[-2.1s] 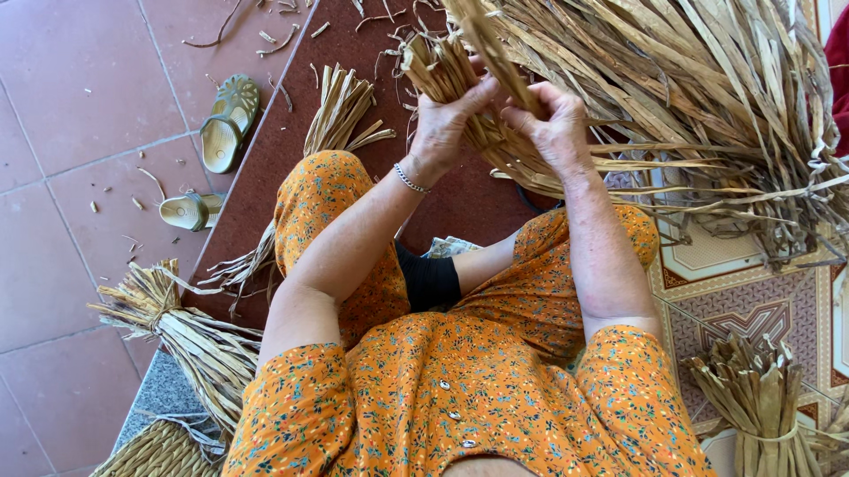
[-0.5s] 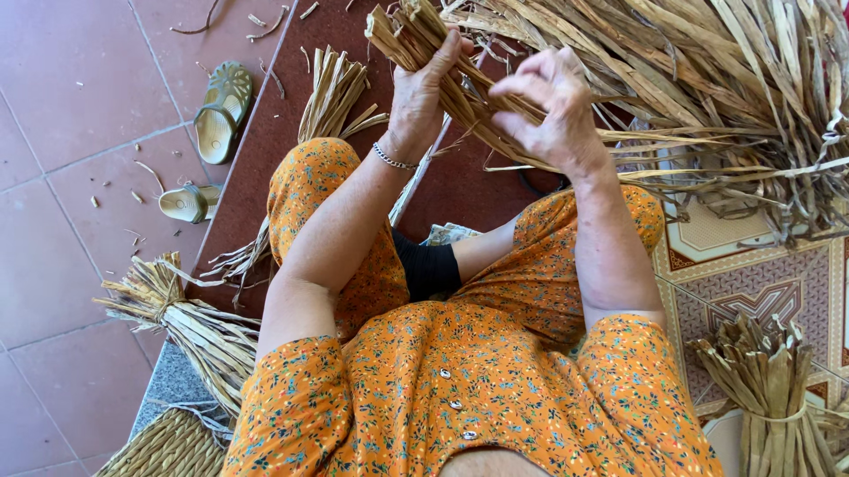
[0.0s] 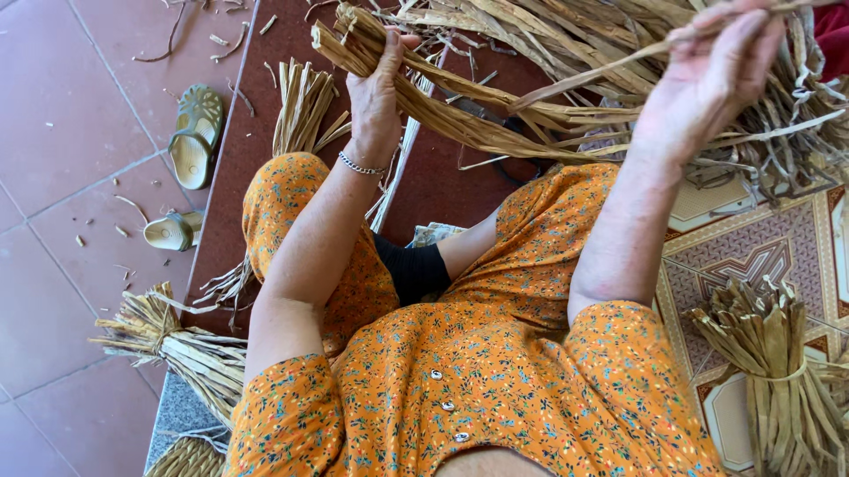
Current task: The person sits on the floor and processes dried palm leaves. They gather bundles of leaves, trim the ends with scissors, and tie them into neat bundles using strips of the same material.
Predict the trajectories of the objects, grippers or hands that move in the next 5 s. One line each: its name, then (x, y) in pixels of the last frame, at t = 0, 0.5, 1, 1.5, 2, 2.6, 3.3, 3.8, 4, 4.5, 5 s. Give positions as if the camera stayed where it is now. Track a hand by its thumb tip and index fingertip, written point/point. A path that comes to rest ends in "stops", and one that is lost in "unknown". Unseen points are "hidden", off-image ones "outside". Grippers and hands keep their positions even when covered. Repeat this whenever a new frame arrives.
bundle of long dried palm leaves: (471, 129) (454, 112) (436, 109) (323, 63) (334, 87) (317, 88) (233, 118) (314, 117) (356, 86) (444, 90) (440, 79)
left hand: (396, 37)/(405, 36) (432, 52)/(432, 31) (300, 9)/(309, 9) outside (146, 1)/outside outside outside (33, 190)/(47, 180) (95, 121)/(108, 122) (192, 96)/(149, 93) (445, 106)/(439, 39)
right hand: (737, 9)/(705, 11) (448, 83)/(456, 64) (594, 94)/(595, 93) (706, 98)/(707, 92) (418, 178)/(405, 46) (646, 67)/(657, 72) (412, 182)/(345, 132) (509, 7)/(487, 10) outside (489, 38)/(467, 48) (460, 40)/(441, 19)

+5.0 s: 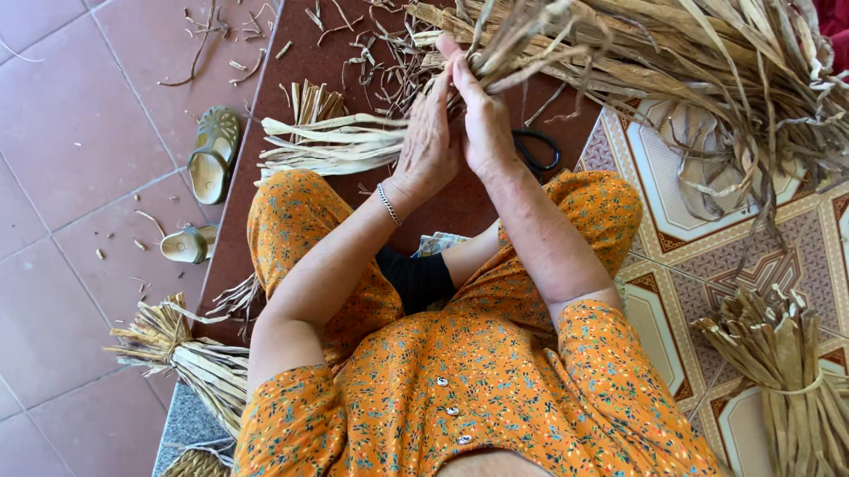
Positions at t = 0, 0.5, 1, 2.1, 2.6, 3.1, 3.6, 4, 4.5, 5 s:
bundle of long dried palm leaves: (444, 99) (351, 91) (331, 100) (346, 101) (346, 98) (373, 100) (382, 94) (370, 93) (371, 93) (390, 98)
large black-handled scissors: (523, 140) (482, 138) (482, 130) (416, 137) (432, 147) (475, 106) (500, 103) (502, 95) (497, 106) (498, 107)
left hand: (450, 124)/(443, 63) (364, 52)/(375, 62) (335, 50)/(332, 69) (367, 70)/(366, 71) (346, 53)/(350, 67) (387, 76)/(392, 86) (387, 73)/(405, 86) (382, 77)/(387, 75) (380, 72)/(386, 77) (402, 93)/(408, 102)
right hand: (463, 63)/(445, 44) (489, 165)/(502, 134) (509, 158)/(518, 132) (442, 142)/(425, 153) (464, 171)/(438, 164) (539, 111)/(456, 122) (529, 116)/(487, 118) (511, 119)/(506, 92) (518, 144)/(499, 102) (505, 133)/(504, 90)

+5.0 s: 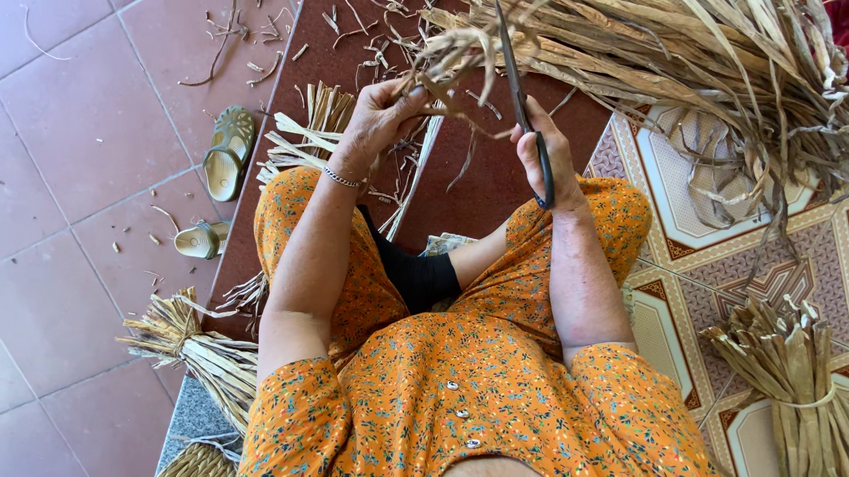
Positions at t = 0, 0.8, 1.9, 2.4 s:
bundle of long dried palm leaves: (409, 95) (387, 87) (374, 85) (343, 93)
large black-handled scissors: (523, 109) (548, 103) (542, 103) (488, 146)
left hand: (422, 91)/(427, 101) (400, 74)/(403, 90) (385, 67)/(387, 86) (329, 40)/(346, 55)
right hand: (524, 136)/(524, 92) (552, 134)/(524, 101) (548, 118)/(519, 115) (513, 152)/(473, 154)

